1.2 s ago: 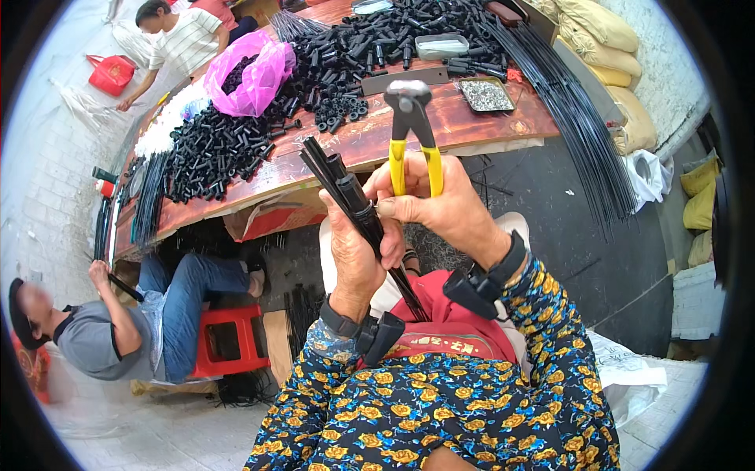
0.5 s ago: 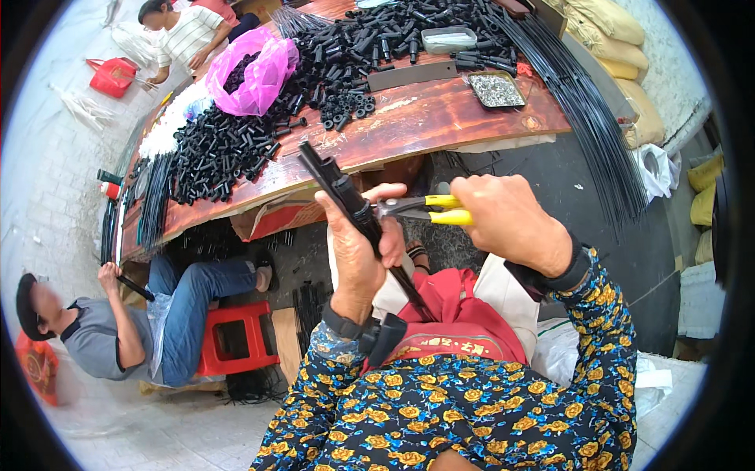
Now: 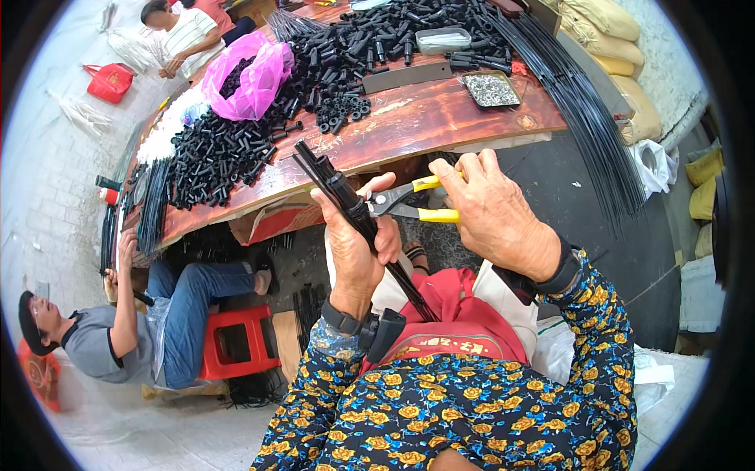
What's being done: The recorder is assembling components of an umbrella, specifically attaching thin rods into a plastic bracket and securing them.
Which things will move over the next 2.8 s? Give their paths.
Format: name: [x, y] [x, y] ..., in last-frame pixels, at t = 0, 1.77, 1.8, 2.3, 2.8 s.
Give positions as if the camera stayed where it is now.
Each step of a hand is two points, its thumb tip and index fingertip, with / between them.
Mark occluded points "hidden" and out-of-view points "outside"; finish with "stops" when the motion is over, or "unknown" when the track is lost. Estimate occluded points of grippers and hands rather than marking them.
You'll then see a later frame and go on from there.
yellow-handled pincers: [413, 200] [419, 192] [418, 191] [393, 188] [447, 115]
black umbrella rib bundle with plastic bracket: [362, 221] [364, 224] [364, 223] [349, 226] [345, 234]
left hand: [308, 197]/[393, 180] [318, 192]/[396, 184] [317, 192]/[395, 183] [290, 197]/[363, 170] [314, 188]/[342, 165]
right hand: [460, 205]/[447, 174] [464, 181]/[461, 166] [462, 181]/[459, 166] [432, 187]/[437, 170] [429, 189]/[442, 182]

